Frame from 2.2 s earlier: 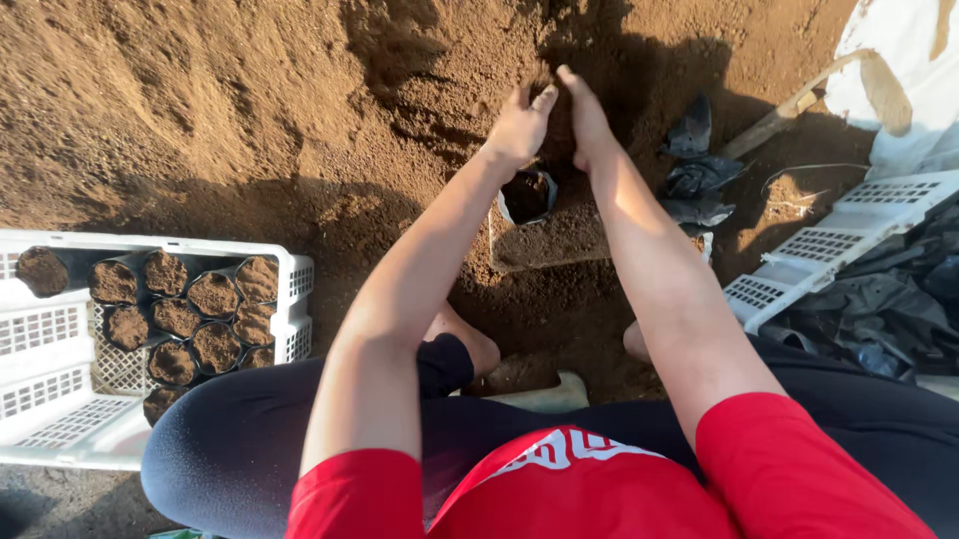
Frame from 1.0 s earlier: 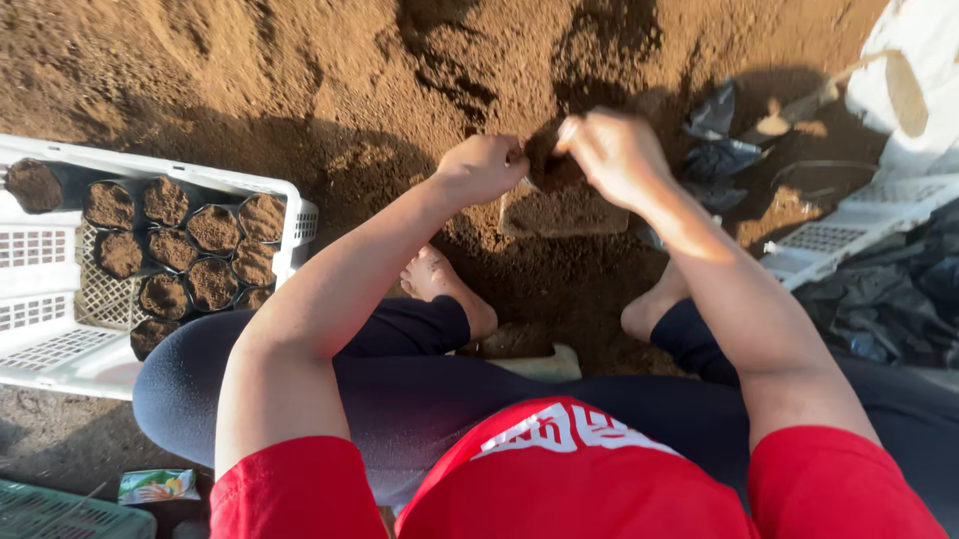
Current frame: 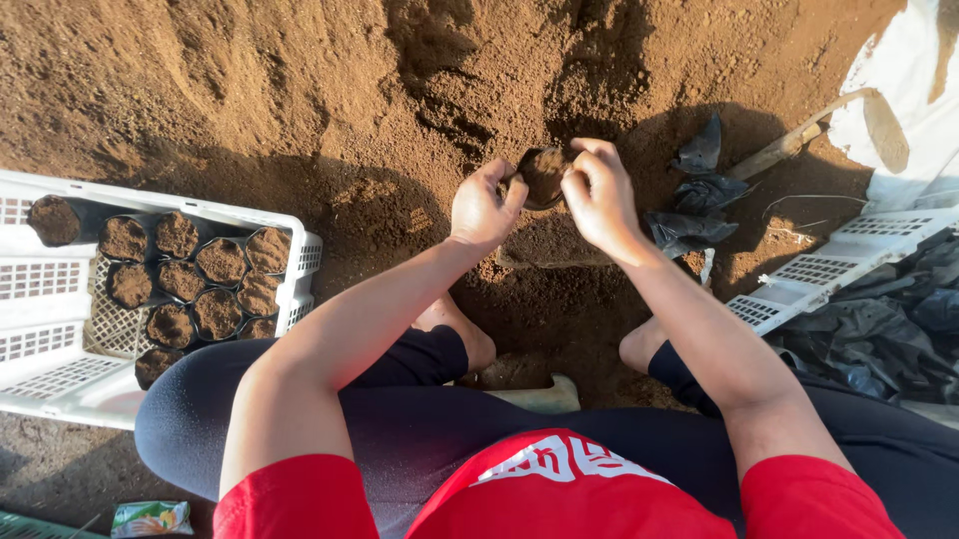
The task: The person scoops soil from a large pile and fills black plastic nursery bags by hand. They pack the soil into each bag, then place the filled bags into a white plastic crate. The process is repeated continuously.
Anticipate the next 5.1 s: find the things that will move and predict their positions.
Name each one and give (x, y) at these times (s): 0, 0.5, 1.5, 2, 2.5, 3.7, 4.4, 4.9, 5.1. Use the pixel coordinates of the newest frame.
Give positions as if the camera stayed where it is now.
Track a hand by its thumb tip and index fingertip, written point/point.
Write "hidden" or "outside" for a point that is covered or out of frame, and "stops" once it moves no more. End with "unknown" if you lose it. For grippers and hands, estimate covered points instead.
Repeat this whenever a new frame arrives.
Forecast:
black plastic nursery bag: (544, 178) (542, 115) (532, 111) (527, 126) (560, 121) (569, 117) (11, 275) (92, 372) (115, 387)
left hand: (518, 178)/(512, 174) (569, 182)/(547, 80) (551, 167)/(539, 74) (560, 164)/(545, 77) (576, 196)/(562, 67) (587, 198)/(569, 56) (116, 296)/outside (68, 427)/(66, 401) (32, 467)/(8, 460)
right hand: (572, 165)/(578, 173) (598, 81)/(567, 61) (573, 63)/(563, 56) (518, 125)/(506, 73) (629, 61)/(583, 69) (632, 92)/(578, 37) (4, 360)/outside (86, 392)/(57, 363) (126, 401)/(80, 393)

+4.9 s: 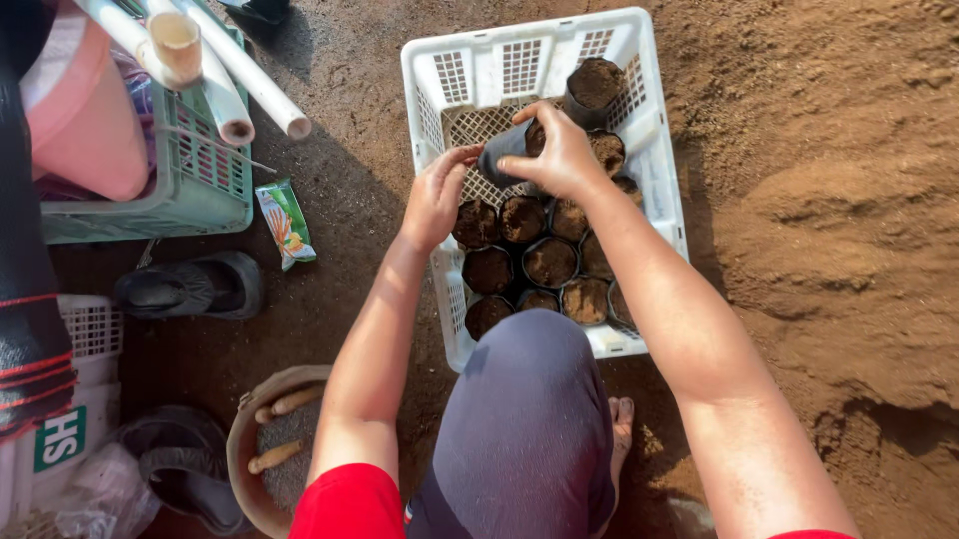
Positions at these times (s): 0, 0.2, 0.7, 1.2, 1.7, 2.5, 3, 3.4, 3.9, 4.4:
black plastic nursery bag: (512, 153) (476, 151) (448, 166) (507, 128) stops
left hand: (461, 160)/(478, 139) (415, 143)/(402, 102) (402, 136)/(388, 94) (443, 121)/(436, 87) (804, 229)/(810, 204) outside outside outside outside outside
right hand: (503, 167)/(520, 122) (470, 173)/(467, 126) (443, 184)/(439, 132) (500, 148)/(513, 84) outside outside outside outside outside outside

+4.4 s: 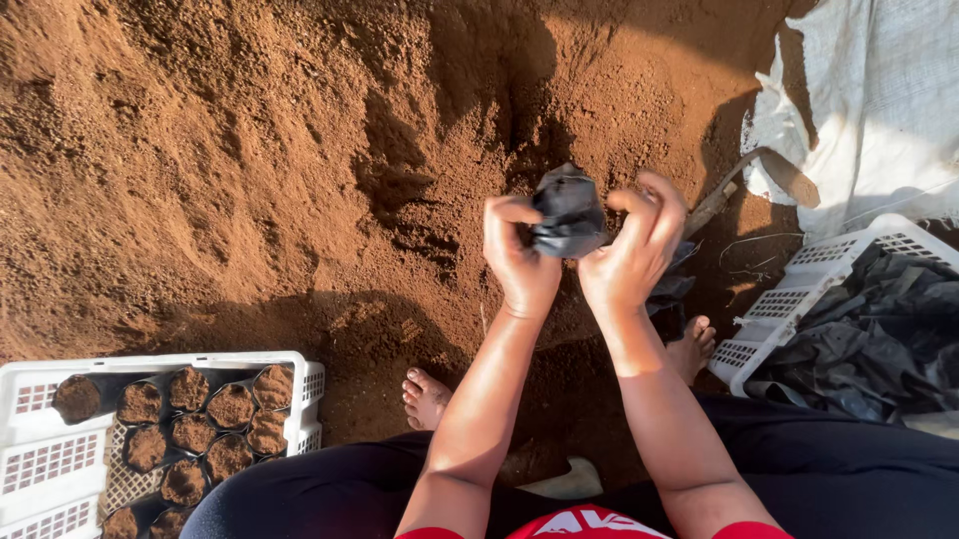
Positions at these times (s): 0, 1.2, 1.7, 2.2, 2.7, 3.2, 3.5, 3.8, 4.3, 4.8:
black plastic nursery bag: (566, 213) (547, 200) (538, 186) (522, 224) (500, 199) (513, 198) (510, 199) (479, 198) (496, 230) (509, 266)
left hand: (552, 217)/(528, 217) (541, 205)/(509, 198) (517, 196)/(495, 184) (496, 222)/(498, 201) (477, 204)/(498, 184) (488, 200)/(492, 191) (484, 197)/(483, 180) (462, 206)/(458, 162) (470, 252)/(479, 206) (497, 276)/(509, 245)
right hand: (591, 210)/(617, 207) (557, 198)/(591, 189) (558, 179)/(581, 188) (687, 84)/(696, 70) (601, 140)/(597, 153) (572, 108)/(557, 120) (510, 142)/(505, 138) (508, 218)/(504, 212) (507, 225)/(520, 206) (519, 252)/(520, 251)

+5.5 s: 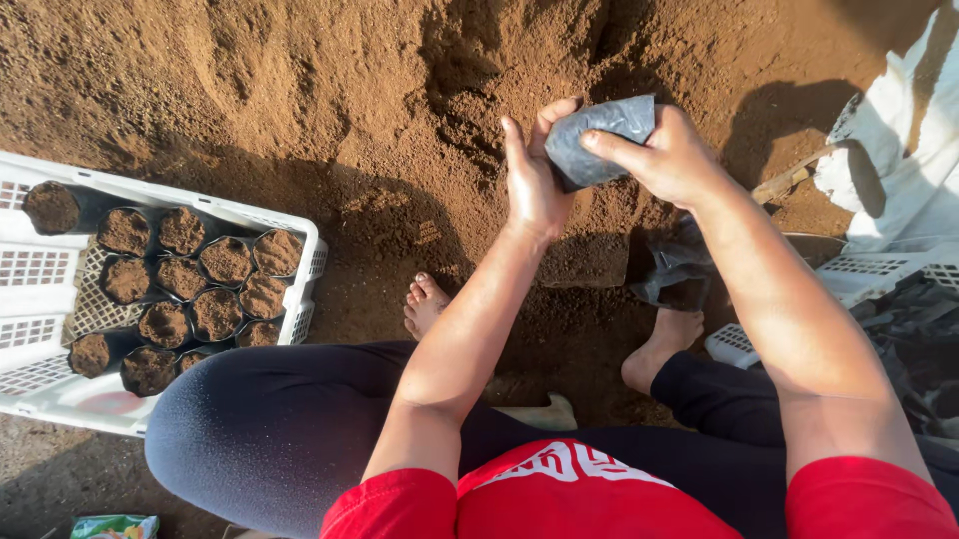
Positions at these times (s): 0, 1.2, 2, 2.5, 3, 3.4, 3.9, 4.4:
black plastic nursery bag: (599, 142) (622, 108) (622, 221) (589, 211) (589, 211) (579, 210) (586, 201) (576, 210)
left hand: (504, 122)/(572, 106) (468, 100)/(580, 47) (580, 231)/(580, 227) (521, 87)/(500, 59) (610, 142)/(605, 127) (560, 203)/(558, 196) (556, 210)/(561, 203) (553, 215)/(563, 198)
right hand: (591, 150)/(587, 133) (623, 104)/(618, 102) (623, 218)/(622, 224) (630, 112)/(633, 113) (666, 83)/(623, 91) (659, 99)/(628, 109) (604, 176)/(592, 174) (600, 260)/(613, 239)

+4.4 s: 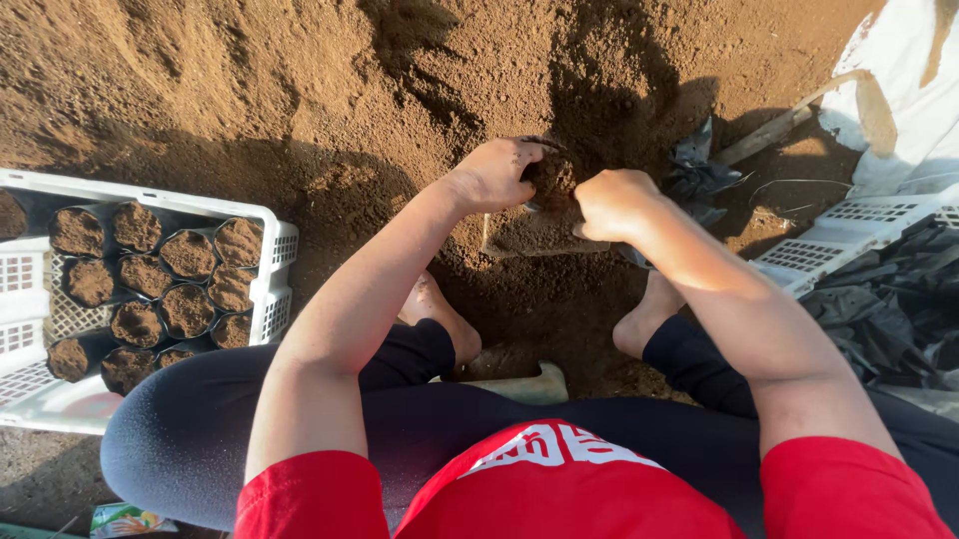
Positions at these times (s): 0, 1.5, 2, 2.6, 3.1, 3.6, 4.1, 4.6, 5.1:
left hand: (525, 189)/(536, 170) (534, 195)/(556, 132) (521, 180)/(516, 184) (514, 184)/(499, 182) (522, 84)/(493, 71) (579, 138)/(571, 120) (521, 171)/(522, 134) (524, 187)/(511, 186) (529, 187)/(517, 179)
right hand: (580, 232)/(594, 208) (557, 234)/(571, 214) (569, 165)/(583, 183) (563, 174)/(575, 180) (594, 94)/(605, 90) (657, 52)/(620, 51) (586, 105)/(565, 112) (578, 161)/(599, 171) (584, 177)/(595, 188)

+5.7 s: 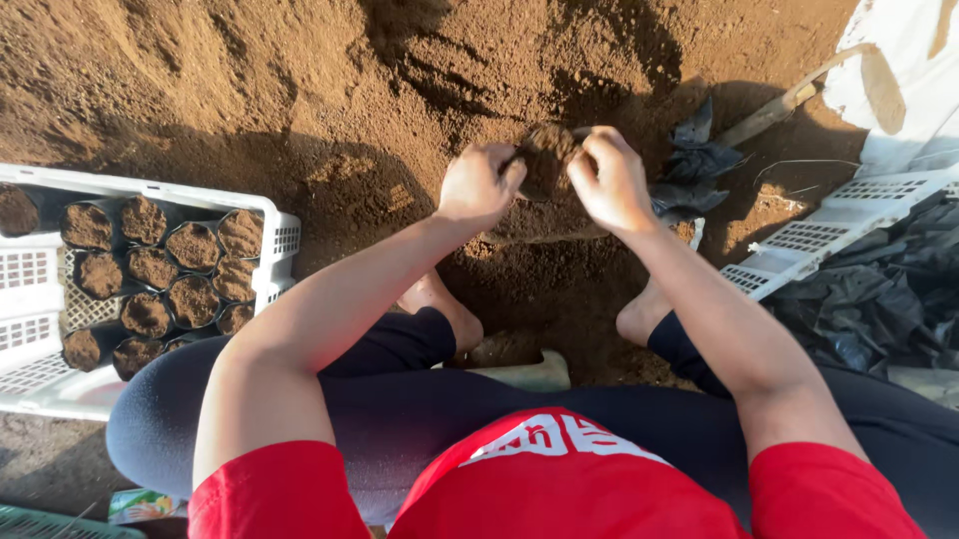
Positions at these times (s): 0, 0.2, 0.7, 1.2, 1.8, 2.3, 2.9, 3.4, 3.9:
black plastic nursery bag: (90, 346) (90, 346) (90, 346) (90, 346) (90, 346) (128, 389) (121, 402) (121, 414) hidden
black plastic nursery bag: (550, 160) (555, 142) (541, 143) (531, 133) (90, 140) (10, 356) (92, 321) (103, 319) (24, 356)
left hand: (517, 158)/(513, 169) (542, 175)/(513, 101) (560, 198)/(537, 98) (547, 191)/(522, 81) (218, 178)/(29, 99) (70, 388)/(68, 377) (79, 406)/(71, 400) (85, 422)/(76, 415) (107, 332)/(96, 317)
right hand: (577, 150)/(584, 149) (594, 135)/(596, 144) (592, 125)/(552, 86) (581, 90)/(557, 47) (161, 190)/(62, 72) (17, 360)/outside (145, 316)/(77, 311) (153, 320)/(83, 317) (203, 221)/(179, 202)

